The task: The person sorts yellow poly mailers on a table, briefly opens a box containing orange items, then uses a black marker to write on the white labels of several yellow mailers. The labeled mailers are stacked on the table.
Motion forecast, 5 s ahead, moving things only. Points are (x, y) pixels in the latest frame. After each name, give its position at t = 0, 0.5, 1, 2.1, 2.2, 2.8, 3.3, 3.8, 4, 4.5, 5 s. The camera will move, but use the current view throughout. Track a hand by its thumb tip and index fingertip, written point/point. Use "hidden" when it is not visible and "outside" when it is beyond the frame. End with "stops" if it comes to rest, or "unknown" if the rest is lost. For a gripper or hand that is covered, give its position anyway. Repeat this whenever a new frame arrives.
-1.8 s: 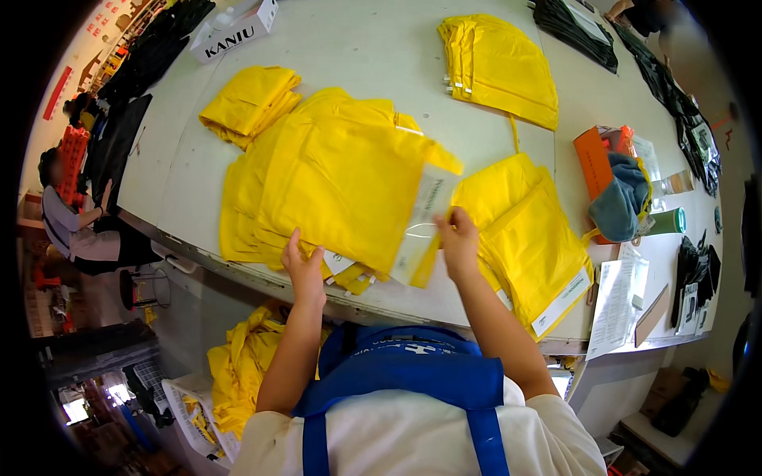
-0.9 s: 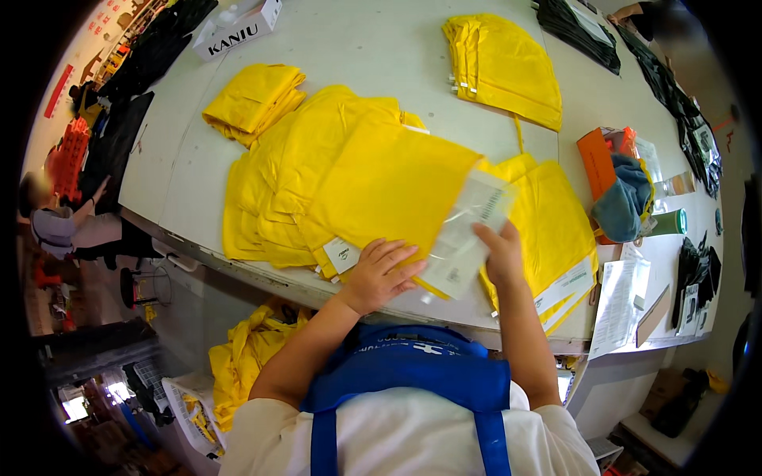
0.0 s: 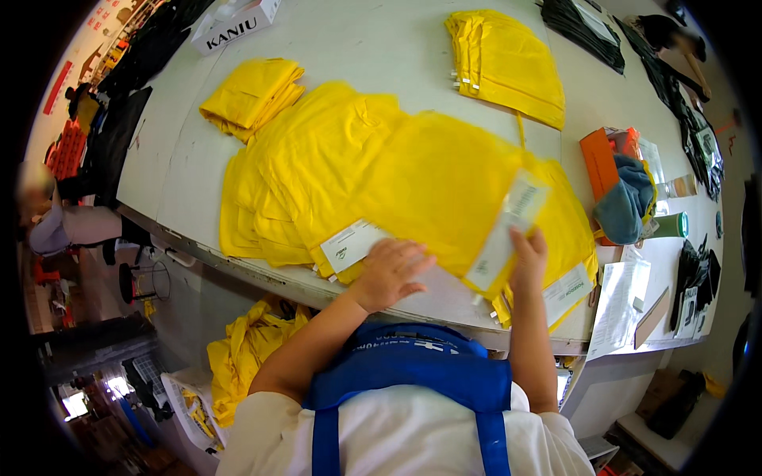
yellow mailer with white label: (446, 196) (546, 260) (546, 260) hidden hidden hidden hidden hidden hidden hidden hidden
yellow mailer with white label: (327, 155) (348, 167) (479, 201) hidden hidden hidden hidden hidden hidden hidden hidden
yellow mailer with white label: hidden hidden (322, 162) (500, 197) (511, 205) (541, 236) (541, 236) (541, 236) hidden hidden hidden
small bunch of yellow mailers: hidden hidden hidden (362, 172) (365, 173) (372, 163) (383, 164) (440, 187) (526, 218) (548, 237) (548, 237)
yellow mailers with white labels: hidden hidden hidden hidden hidden hidden hidden (310, 159) (310, 159) (335, 152) (352, 168)
left hand: (422, 283)/(433, 259) (355, 235)/(350, 229) (345, 232)/(319, 209) (341, 229)/(329, 214) (343, 228)/(331, 214) (330, 216)/(328, 205) (335, 211)/(335, 201) (387, 199)/(370, 173) (424, 253)/(416, 205) (310, 199)/(308, 189) (394, 236)/(388, 216)
right hand: (514, 229)/(513, 222) (459, 257)/(462, 243) (531, 249)/(536, 236) (552, 244)/(553, 238) (560, 257)/(563, 251) (430, 208)/(428, 212) (432, 214)/(428, 213) (512, 216)/(509, 221) (576, 272)/(572, 267) (418, 246)/(422, 229) (408, 218)/(406, 205)

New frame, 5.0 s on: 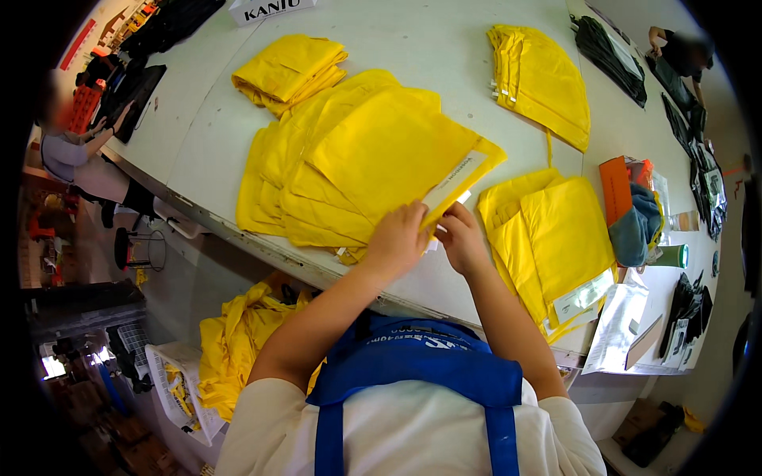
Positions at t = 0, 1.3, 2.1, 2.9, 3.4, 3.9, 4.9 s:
yellow mailers with white labels: (399, 155) (361, 175) (536, 218) (560, 244) (560, 244) (560, 244) hidden
yellow mailer with white label: hidden hidden (369, 172) (358, 150) (372, 171) (353, 179) (540, 253)
left hand: (427, 228)/(422, 208) (371, 233)/(366, 226) (406, 247)/(403, 215) (362, 206)/(367, 190) (373, 235)/(376, 218) (372, 242)/(374, 236) (380, 220)/(385, 208)
right hand: (443, 213)/(440, 200) (424, 236)/(433, 227) (573, 292)/(576, 278) (437, 213)/(449, 204) (454, 186)/(455, 194) (433, 171)/(442, 186) (566, 272)/(592, 261)

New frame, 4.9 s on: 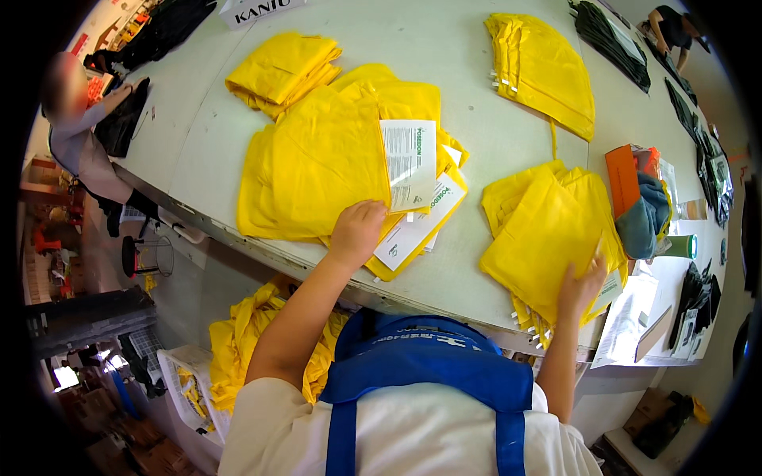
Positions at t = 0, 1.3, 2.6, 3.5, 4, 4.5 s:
yellow mailer with white label: (348, 161) (560, 245) (560, 245) hidden hidden hidden
yellow mailer with white label: hidden (334, 150) (379, 198) (566, 253) hidden hidden
yellow mailer with white label: hidden hidden hidden (354, 153) (536, 252) (561, 258)
left hand: (381, 221)/(385, 209) (352, 223)/(350, 208) (401, 230)/(394, 225) (367, 240)/(363, 224) (388, 243)/(389, 213) (372, 225)/(372, 219)
right hand: (573, 265)/(599, 253) (429, 228)/(427, 216) (466, 218)/(456, 207) (430, 235)/(432, 223) (595, 281)/(604, 271) (431, 217)/(436, 216)

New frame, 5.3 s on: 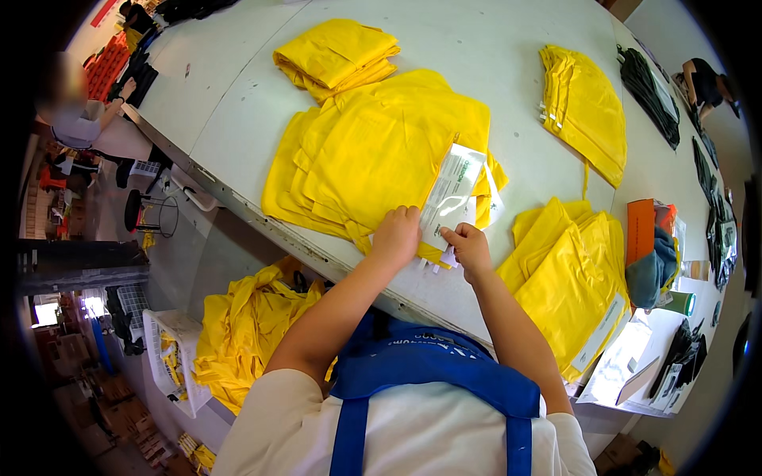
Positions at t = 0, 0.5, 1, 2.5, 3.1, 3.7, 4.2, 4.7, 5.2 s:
yellow mailer with white label: (399, 175) (421, 170) (581, 276) (579, 295) hidden hidden hidden hidden hidden
yellow mailer with white label: hidden hidden (425, 151) (426, 197) (563, 295) (575, 293) hidden hidden hidden
yellow mailer with white label: hidden hidden hidden hidden (418, 136) (422, 182) (574, 276) (594, 282) (594, 282)
yellow mailer with white label: hidden hidden hidden hidden hidden hidden (423, 165) (435, 158) (451, 178)
left hand: (420, 228)/(413, 219) (443, 244)/(443, 232) (400, 210)/(388, 172) (441, 237)/(438, 233) (387, 187)/(366, 165) (436, 257)/(433, 241) (407, 218)/(388, 200) (398, 194)/(396, 197) (431, 219)/(423, 211)
right hand: (443, 231)/(448, 240) (467, 239)/(469, 231) (589, 329)/(610, 325) (487, 263)/(485, 251) (590, 326)/(607, 321) (471, 236)/(469, 227) (589, 339)/(599, 338) (474, 227)/(474, 227) (495, 251)/(493, 262)

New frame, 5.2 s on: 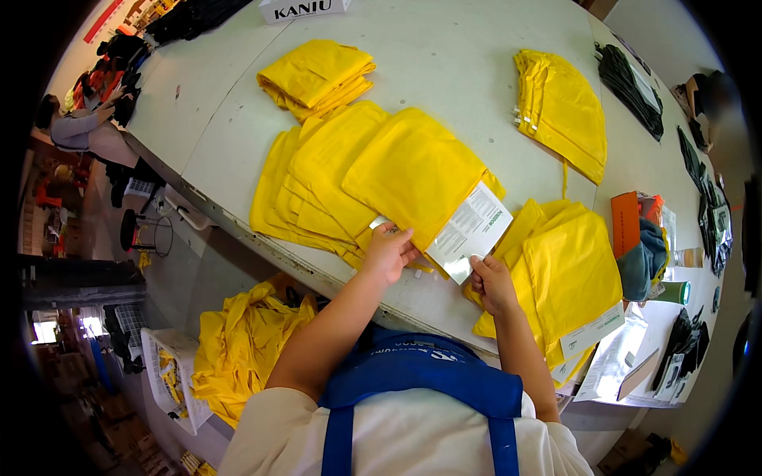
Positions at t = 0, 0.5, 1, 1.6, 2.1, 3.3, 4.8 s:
yellow mailer with white label: (425, 187) (412, 194) (438, 218) (567, 288) hidden hidden hidden
yellow mailer with white label: (333, 155) (333, 155) (333, 155) (374, 171) (543, 283) hidden hidden
stack of yellow mailers: hidden hidden hidden hidden (296, 206) (296, 206) (364, 185)
left hand: (409, 228)/(401, 220) (405, 256)/(400, 239) (427, 282)/(431, 260) (381, 248)/(391, 233) (380, 251)/(386, 220) (394, 251)/(398, 230) (376, 237)/(392, 219)
right hand: (473, 255)/(473, 265) (463, 250)/(467, 264) (509, 264)/(508, 256) (497, 270)/(491, 262) (585, 329)/(597, 317) (534, 290)/(551, 276) (449, 195)/(429, 200)

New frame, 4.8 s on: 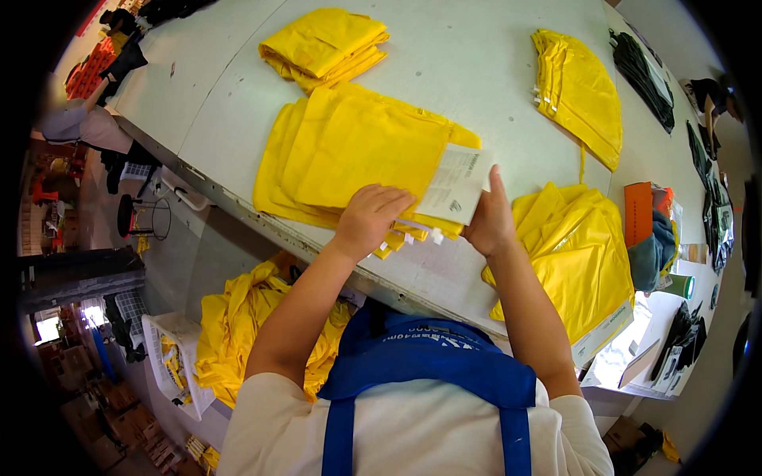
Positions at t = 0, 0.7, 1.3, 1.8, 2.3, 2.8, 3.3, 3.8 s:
stack of yellow mailers: (381, 161) (435, 147) (388, 145) (391, 145) (390, 138) (384, 138) (382, 146) (383, 139)
left hand: (394, 216)/(412, 198) (385, 218)/(390, 207) (384, 216)/(393, 205) (389, 212)/(393, 204) (370, 226)/(376, 213) (372, 215)/(375, 205) (375, 214)/(379, 203) (354, 226)/(360, 217)
right hand: (474, 175)/(450, 178) (503, 203)/(496, 199) (450, 174)/(446, 168) (448, 186)/(447, 180) (450, 170)/(445, 171) (438, 171)/(438, 170) (432, 180)/(431, 176) (438, 159)/(432, 158)

